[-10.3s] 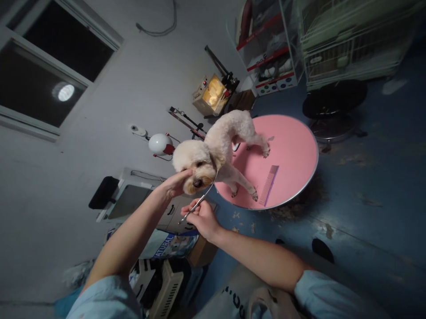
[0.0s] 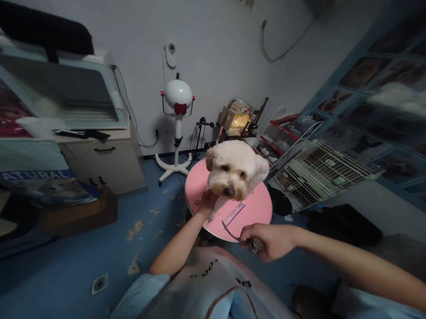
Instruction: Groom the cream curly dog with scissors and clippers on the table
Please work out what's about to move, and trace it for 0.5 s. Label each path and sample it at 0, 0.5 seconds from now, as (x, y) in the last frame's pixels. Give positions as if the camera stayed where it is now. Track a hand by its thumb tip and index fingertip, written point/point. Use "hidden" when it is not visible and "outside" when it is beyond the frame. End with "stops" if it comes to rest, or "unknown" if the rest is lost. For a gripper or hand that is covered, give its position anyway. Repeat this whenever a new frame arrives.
silver grooming scissors: (242, 240) (232, 232)
right hand: (257, 258)/(248, 253) (226, 227)/(226, 240)

